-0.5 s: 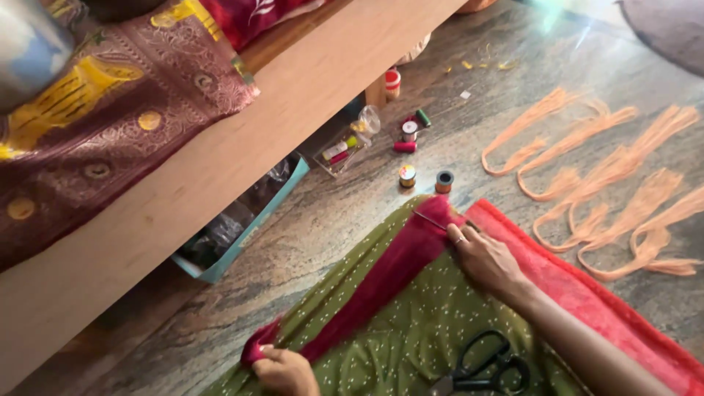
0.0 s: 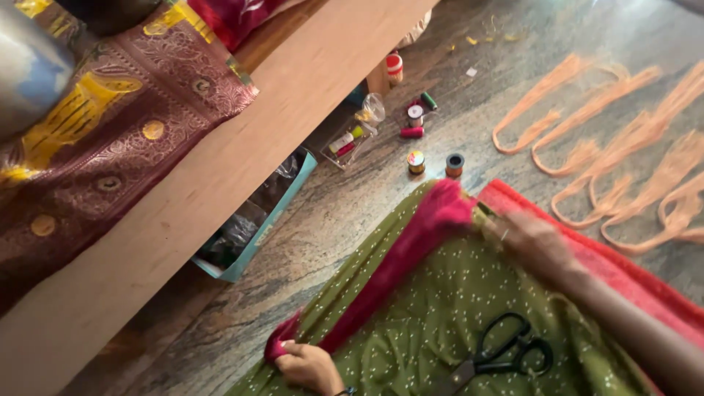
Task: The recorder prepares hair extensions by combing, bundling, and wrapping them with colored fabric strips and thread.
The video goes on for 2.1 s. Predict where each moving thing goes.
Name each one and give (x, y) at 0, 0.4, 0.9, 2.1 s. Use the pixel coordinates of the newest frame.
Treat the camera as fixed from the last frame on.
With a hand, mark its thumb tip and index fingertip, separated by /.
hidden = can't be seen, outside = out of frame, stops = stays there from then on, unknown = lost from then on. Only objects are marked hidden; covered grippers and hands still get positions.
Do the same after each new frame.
brown comb: (477, 206) (453, 236) (537, 165) (485, 176)
right hand: (490, 239)/(484, 227) (484, 228)/(477, 213) (543, 195)/(542, 191) (486, 206)/(483, 178)

